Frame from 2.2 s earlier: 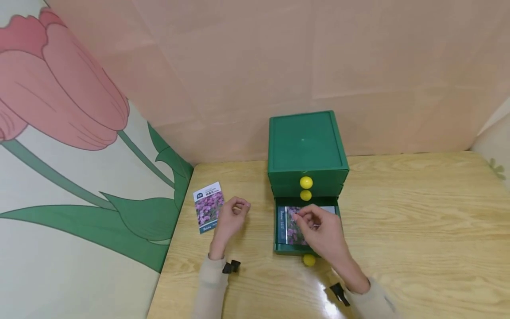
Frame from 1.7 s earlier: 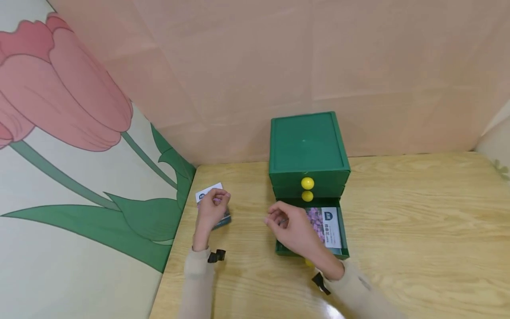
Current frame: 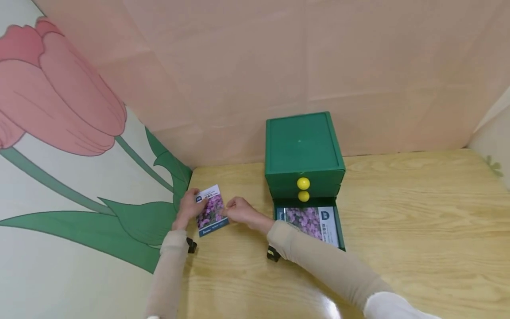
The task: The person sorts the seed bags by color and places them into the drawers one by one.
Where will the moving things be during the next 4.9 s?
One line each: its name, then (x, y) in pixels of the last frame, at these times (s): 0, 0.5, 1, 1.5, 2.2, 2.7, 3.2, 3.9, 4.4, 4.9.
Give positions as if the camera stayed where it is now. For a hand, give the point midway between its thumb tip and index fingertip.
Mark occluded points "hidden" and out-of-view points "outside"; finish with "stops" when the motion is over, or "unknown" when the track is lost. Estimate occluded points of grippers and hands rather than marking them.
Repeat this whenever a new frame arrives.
left hand: (211, 195) (212, 195) (213, 198) (212, 198) (208, 194) (202, 195) (198, 194) (193, 198) (192, 198) (194, 201)
right hand: (232, 211) (234, 210) (235, 213) (239, 219) (239, 211) (238, 209) (236, 209) (238, 207) (242, 207) (248, 207)

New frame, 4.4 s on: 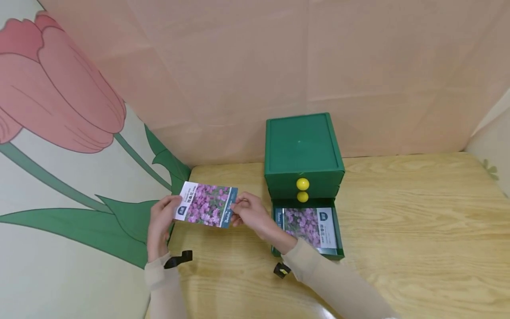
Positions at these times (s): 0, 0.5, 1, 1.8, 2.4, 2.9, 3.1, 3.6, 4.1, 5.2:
purple flower seed packet: (206, 205) (210, 207) (215, 210) (228, 214) (250, 216) (264, 216) (270, 216) (280, 217) (288, 219) (301, 223)
left hand: (190, 197) (193, 200) (197, 205) (210, 212) (227, 216) (239, 217) (244, 219) (255, 218) (263, 219) (277, 224)
right hand: (240, 206) (247, 207) (253, 208) (270, 213) (292, 213) (306, 212) (312, 213) (322, 214) (330, 216) (342, 221)

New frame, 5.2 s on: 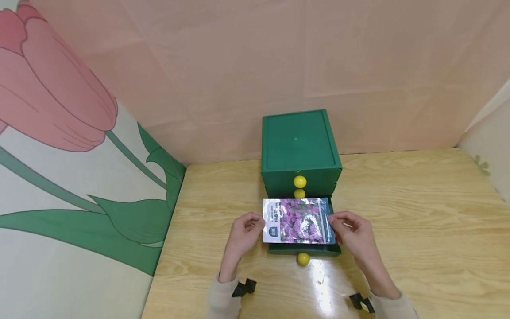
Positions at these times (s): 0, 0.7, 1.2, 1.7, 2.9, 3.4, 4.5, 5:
purple flower seed packet: (298, 221) (302, 223) (303, 224) (303, 227) (301, 231) stops
left hand: (274, 222) (279, 224) (280, 226) (281, 229) (280, 231) (280, 229) (272, 184) (281, 168)
right hand: (339, 218) (342, 219) (342, 222) (343, 225) (345, 228) (347, 231) (329, 262) (317, 265)

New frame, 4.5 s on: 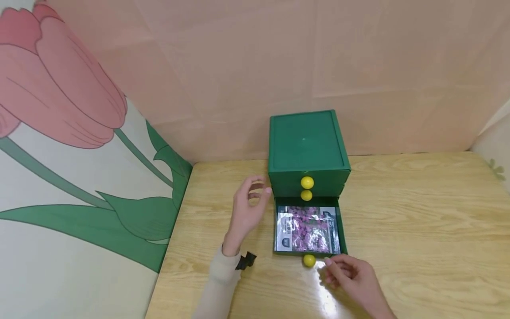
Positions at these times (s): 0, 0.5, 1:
left hand: (278, 184) (288, 168) (288, 169)
right hand: (335, 264) (323, 267) (317, 263)

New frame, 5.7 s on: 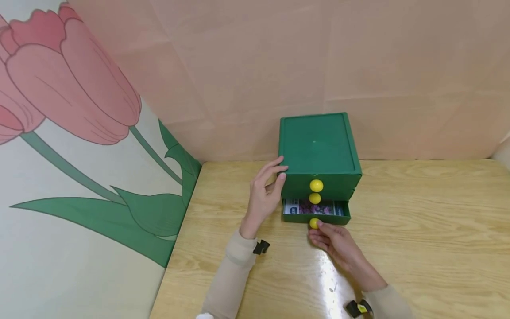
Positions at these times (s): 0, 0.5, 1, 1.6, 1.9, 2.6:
right hand: (324, 225) (322, 222) (323, 218) (323, 215) stops

